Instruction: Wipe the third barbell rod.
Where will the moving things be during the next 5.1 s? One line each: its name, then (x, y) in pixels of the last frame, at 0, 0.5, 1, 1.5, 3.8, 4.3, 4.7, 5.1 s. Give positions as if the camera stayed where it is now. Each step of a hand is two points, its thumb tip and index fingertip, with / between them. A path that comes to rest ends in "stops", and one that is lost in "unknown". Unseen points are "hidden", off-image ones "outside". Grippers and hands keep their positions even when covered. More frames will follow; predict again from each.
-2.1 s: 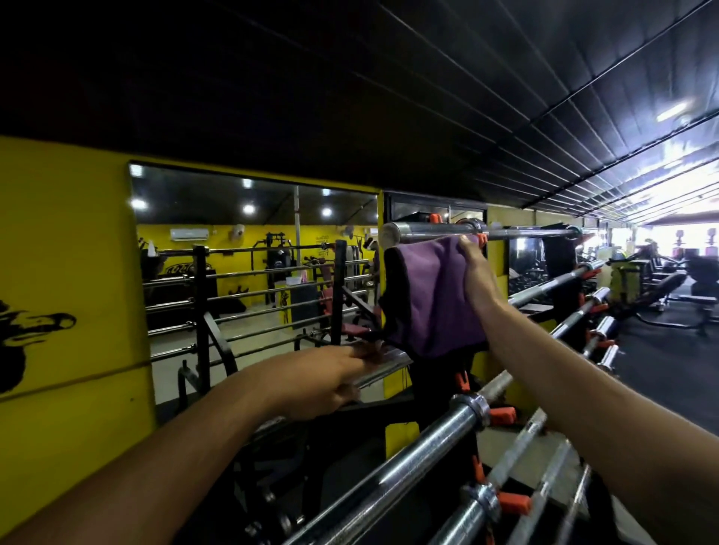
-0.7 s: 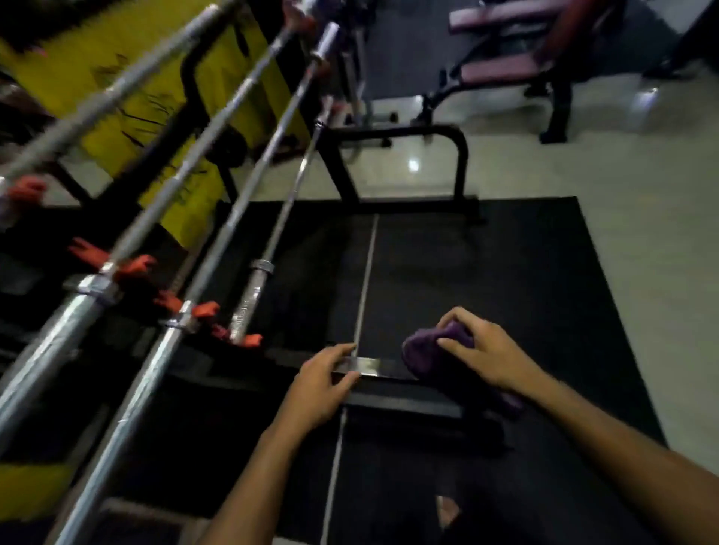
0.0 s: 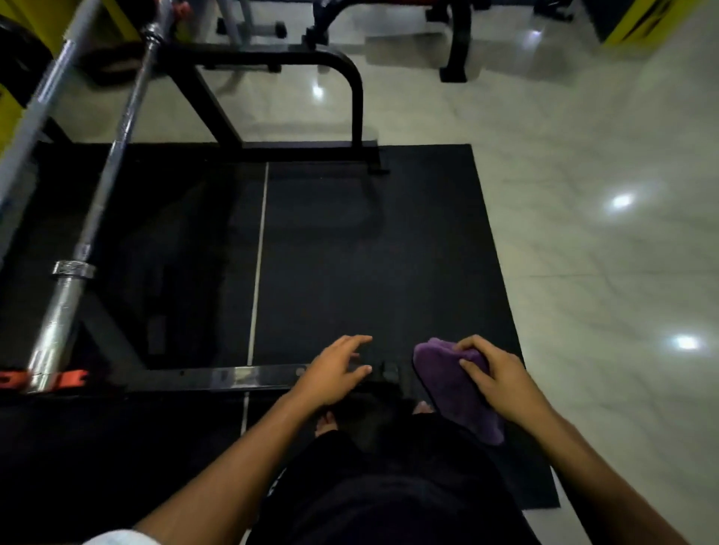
purple cleaning cloth: (452, 384) (553, 288) (540, 193) (417, 68) hidden hidden outside outside
left hand: (370, 367)/(372, 338) (477, 280)/(471, 256) (466, 199)/(460, 175) (401, 77)/(388, 72) unknown
right hand: (461, 361)/(455, 355) (561, 276)/(552, 267) (539, 177)/(529, 174) (426, 49)/(417, 47) unknown

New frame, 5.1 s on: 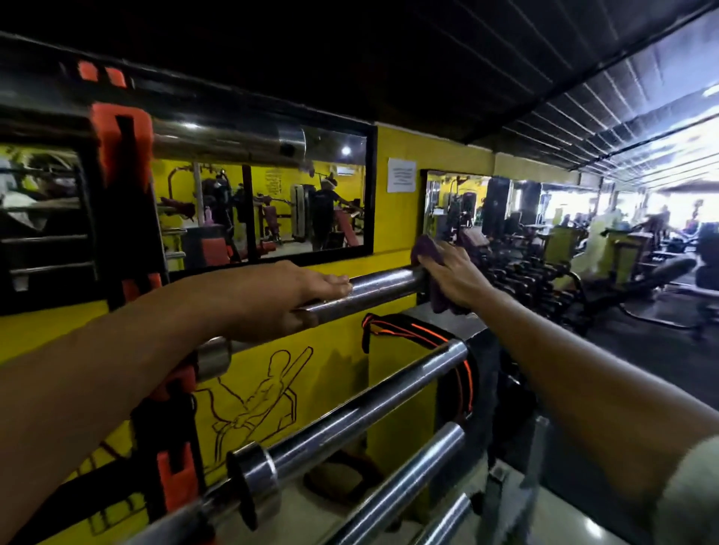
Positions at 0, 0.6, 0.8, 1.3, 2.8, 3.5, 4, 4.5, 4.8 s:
purple cleaning cloth: (435, 270) (426, 260) (430, 256) (443, 260) (387, 266) (385, 288) (319, 298) (315, 301) (331, 283)
left hand: (319, 318)/(359, 281) (320, 313)/(360, 276) (320, 314)/(359, 277) (321, 311)/(361, 276) (226, 309)/(255, 288) (205, 308)/(242, 286) (143, 346)/(202, 294) stops
right hand: (417, 251)/(422, 264) (420, 253)/(413, 261) (414, 257)/(407, 260) (423, 257)/(412, 252) (375, 248)/(388, 270) (385, 264)/(372, 274) (280, 264)/(307, 287) (306, 277)/(316, 290) (317, 264)/(327, 287)

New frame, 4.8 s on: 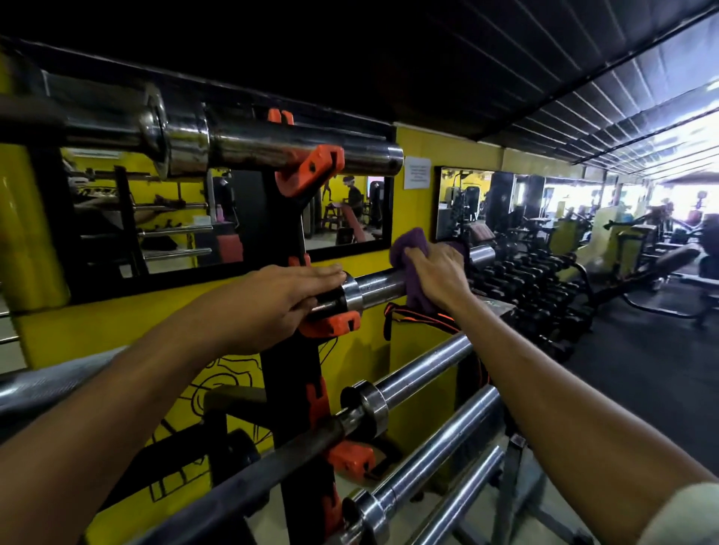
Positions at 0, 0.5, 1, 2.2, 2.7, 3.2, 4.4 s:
purple cleaning cloth: (412, 264) (374, 297) (355, 274) (483, 370) (531, 364) (483, 302) (475, 264)
left hand: (317, 300)/(352, 265) (289, 314)/(351, 272) (299, 311)/(349, 270) (476, 342)/(466, 311) (566, 352)/(557, 328) (408, 299)/(433, 271) (404, 302)/(427, 264)
right hand: (403, 249)/(407, 267) (333, 259)/(347, 279) (345, 252)/(359, 277) (479, 309)/(475, 316) (546, 332)/(512, 315) (527, 280)/(486, 289) (485, 239)/(480, 263)

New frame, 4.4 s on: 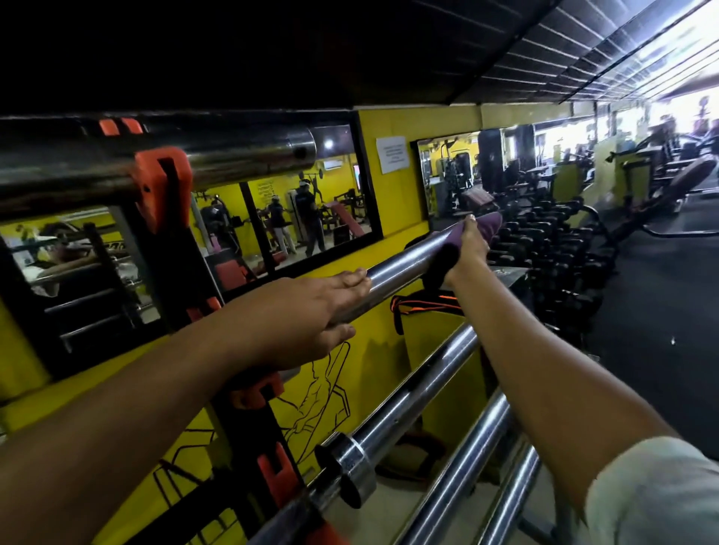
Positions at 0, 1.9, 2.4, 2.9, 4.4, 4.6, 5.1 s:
purple cleaning cloth: (458, 244) (388, 290) (367, 308) (340, 330) (242, 298) (250, 297) (333, 392)
left hand: (359, 324)/(381, 268) (213, 398)/(253, 325) (201, 402)/(247, 345) (196, 403)/(238, 342) (130, 431)/(175, 374) (126, 431)/(171, 371) (97, 457)/(149, 378)
right hand: (461, 213)/(465, 240) (381, 269)/(402, 287) unknown

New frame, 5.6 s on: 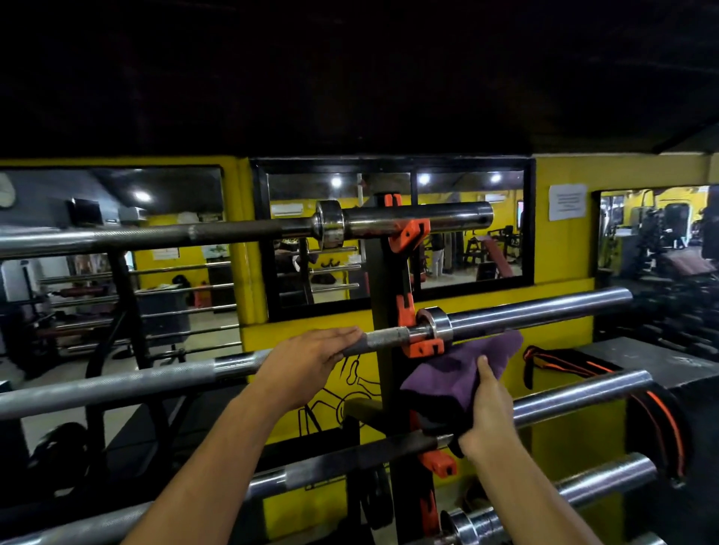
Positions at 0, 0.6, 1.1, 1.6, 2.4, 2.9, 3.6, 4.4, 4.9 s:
purple cleaning cloth: (455, 376) (388, 318) (390, 316) (372, 288) (340, 310) (339, 325) (310, 340) (310, 334) (332, 409)
left hand: (342, 346)/(363, 318) (342, 357)/(363, 323) (337, 360)/(369, 327) (190, 375)/(221, 343) (166, 384)/(199, 361) (171, 386)/(199, 365) (173, 386)/(203, 361) stops
right hand: (481, 354)/(465, 355) (400, 311)/(412, 308) (398, 315)/(413, 315) (374, 287)/(376, 278) (311, 318)/(335, 304) (336, 320)/(355, 326) (318, 342)/(334, 329) (314, 329)/(334, 324) (348, 407)/(348, 403)

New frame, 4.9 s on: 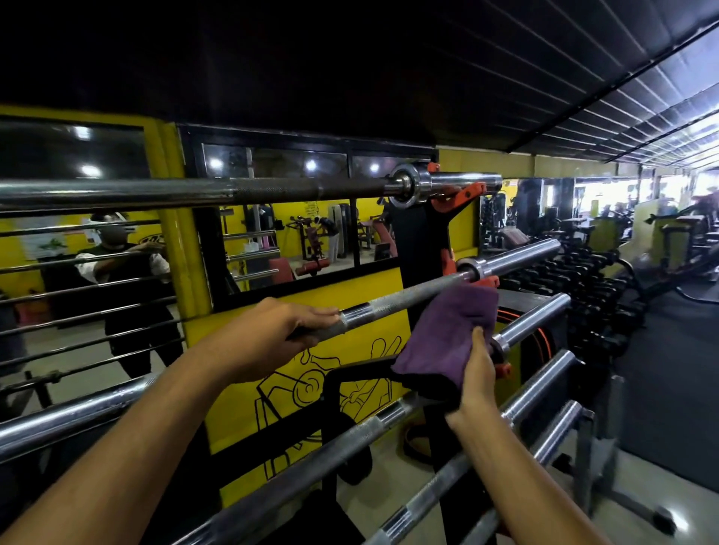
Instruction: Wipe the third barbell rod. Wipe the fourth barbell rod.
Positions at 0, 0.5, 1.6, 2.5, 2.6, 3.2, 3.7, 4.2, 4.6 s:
purple cleaning cloth: (446, 337) (436, 413) outside outside outside (462, 328) (407, 286) (437, 276) (428, 278)
left hand: (315, 338)/(346, 309) (334, 347)/(354, 308) outside outside outside (298, 347)/(330, 312) (295, 353)/(325, 314) stops
right hand: (472, 328)/(453, 331) (445, 402)/(438, 378) outside outside outside (472, 330)/(459, 320) (419, 280)/(403, 286) (439, 296)/(420, 296) (440, 272)/(425, 278)

